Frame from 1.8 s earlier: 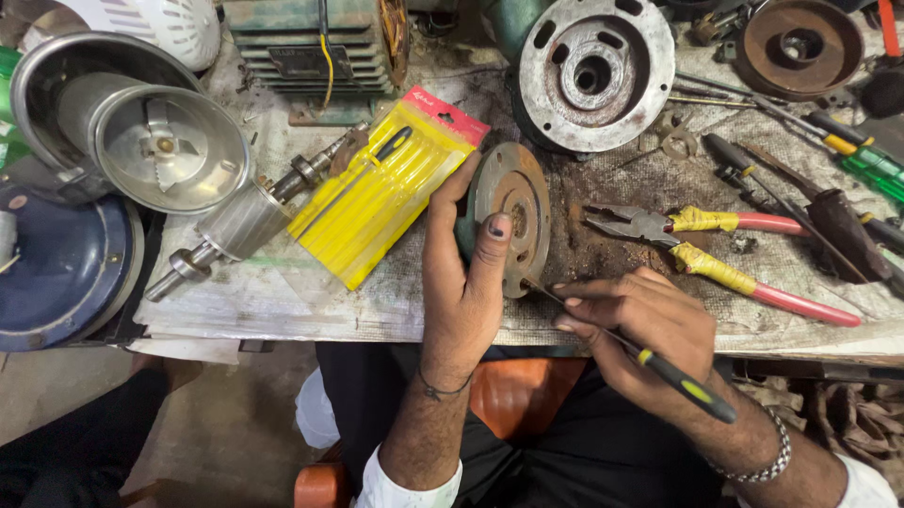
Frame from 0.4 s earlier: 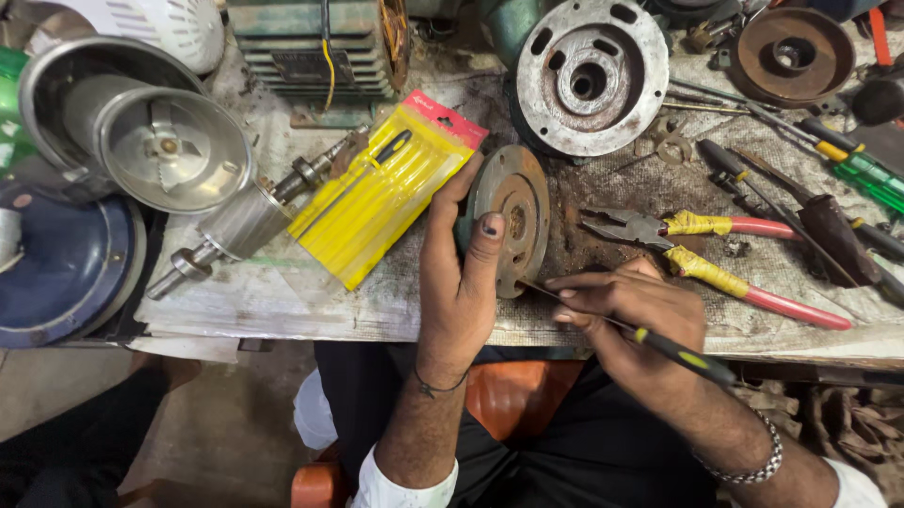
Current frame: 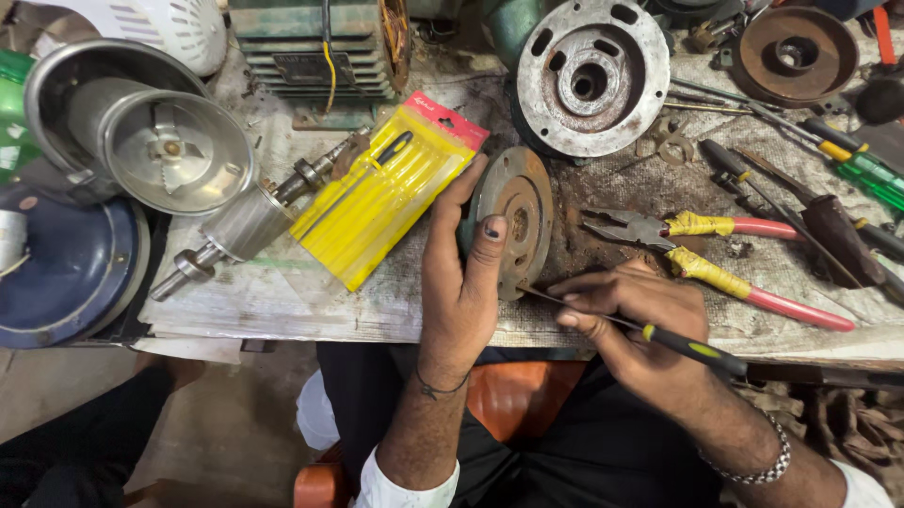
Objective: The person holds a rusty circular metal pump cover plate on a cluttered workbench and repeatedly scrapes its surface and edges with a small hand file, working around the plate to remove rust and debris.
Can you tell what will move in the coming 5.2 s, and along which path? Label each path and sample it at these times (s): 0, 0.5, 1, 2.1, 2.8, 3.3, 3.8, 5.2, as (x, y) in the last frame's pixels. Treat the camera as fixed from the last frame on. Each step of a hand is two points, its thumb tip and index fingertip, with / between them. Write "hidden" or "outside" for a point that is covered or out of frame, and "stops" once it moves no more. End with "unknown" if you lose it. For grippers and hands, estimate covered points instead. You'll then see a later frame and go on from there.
rusty circular pump cover plate: (511, 222) (514, 224) (511, 230) (509, 232) (502, 228) (498, 231) (499, 233) (475, 224)
small file with black and yellow handle: (638, 329) (625, 337) (605, 351) (604, 343) (574, 371) (593, 340) (592, 349) (570, 352)
left hand: (498, 218)/(479, 165) (500, 221)/(483, 168) (470, 208)/(471, 176) (469, 222)/(477, 202) (460, 219)/(468, 216) (448, 209)/(462, 234) (449, 217)/(460, 252) (400, 204)/(430, 184)
right hand: (563, 317)/(579, 315) (553, 318)/(571, 311) (565, 340)/(562, 325) (564, 337)/(547, 316) (549, 341)/(528, 310) (553, 338)/(539, 324) (561, 341)/(547, 320) (536, 337)/(514, 311)

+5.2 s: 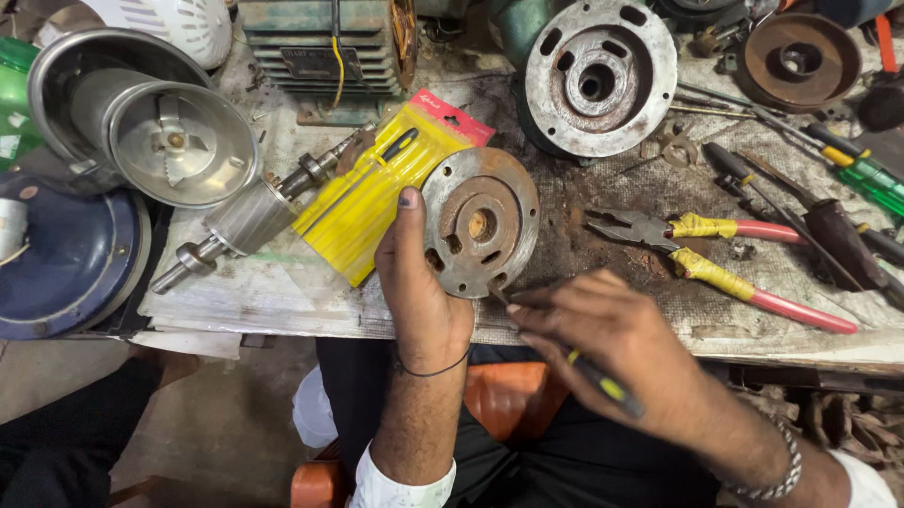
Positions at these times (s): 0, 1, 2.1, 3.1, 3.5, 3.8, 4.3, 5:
rusty circular pump cover plate: (477, 223) (477, 222) (488, 225) (511, 223) (513, 221) (512, 222) (508, 224) (505, 223)
small file with black and yellow handle: (571, 353) (591, 317) (587, 316) (609, 330) (604, 333) (601, 329) stops
left hand: (403, 201)/(433, 183) (408, 201)/(437, 179) (423, 206)/(450, 195) (461, 204)/(480, 204) (462, 203)/(477, 199) (466, 205)/(481, 190) (463, 204)/(483, 195) (458, 206)/(478, 192)
right hand: (537, 337)/(516, 311) (545, 313)/(538, 294) (539, 325)/(532, 300) (550, 313)/(544, 294) stops

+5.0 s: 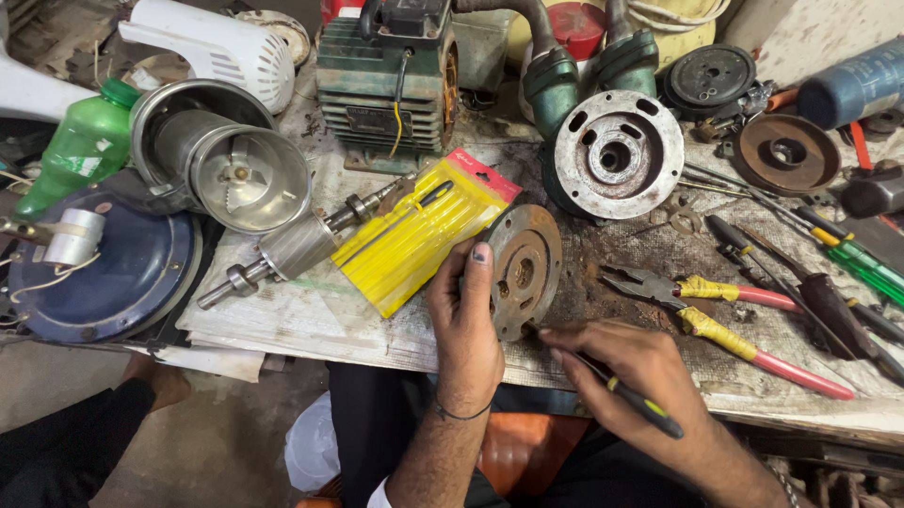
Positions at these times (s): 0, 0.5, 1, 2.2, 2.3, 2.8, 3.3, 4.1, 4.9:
left hand: (479, 253)/(497, 242) (478, 251)/(496, 249) (472, 249)/(493, 251) (472, 249)/(491, 253) (474, 248)/(492, 255) (472, 249)/(490, 250) (472, 248)/(491, 251) (467, 254)/(486, 257) (468, 253)/(484, 249)

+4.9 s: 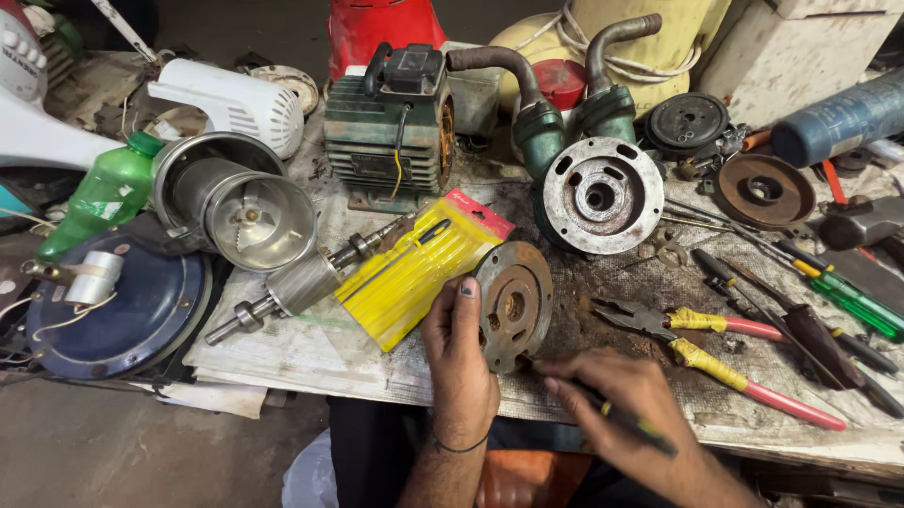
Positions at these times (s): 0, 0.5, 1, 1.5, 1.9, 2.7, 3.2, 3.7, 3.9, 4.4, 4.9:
small file with black and yellow handle: (600, 404) (597, 409) (594, 414) (591, 411) (592, 415) stops
right hand: (557, 390)/(545, 371) (551, 394)/(538, 373) (552, 401)/(535, 377) (548, 398)/(533, 374) (549, 398)/(535, 371) (546, 400)/(531, 378) (552, 407)/(531, 378) stops

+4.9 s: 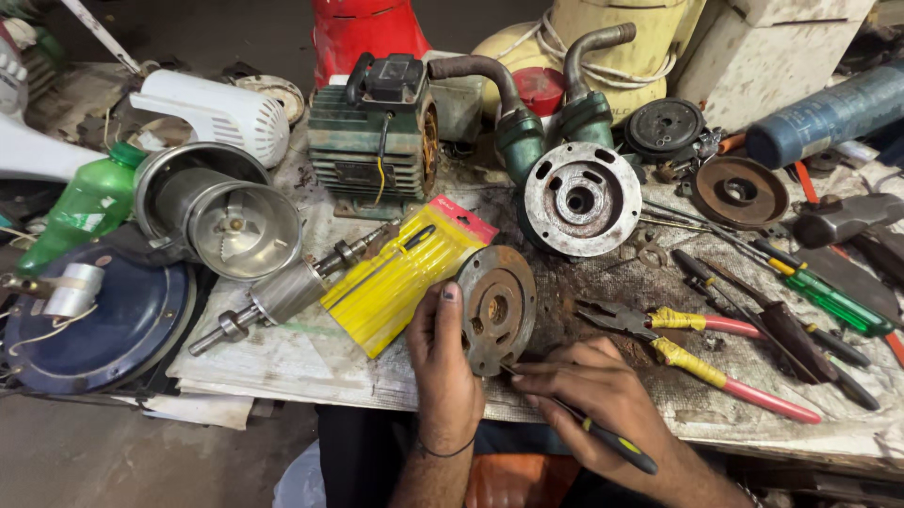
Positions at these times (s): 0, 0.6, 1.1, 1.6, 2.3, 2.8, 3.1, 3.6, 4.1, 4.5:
right hand: (543, 409)/(524, 386) (545, 391)/(530, 368) (540, 397)/(526, 374) (536, 394)/(525, 375) (535, 400)/(521, 380) (536, 400)/(517, 376) (542, 397)/(525, 371) (546, 408)/(521, 382) stops

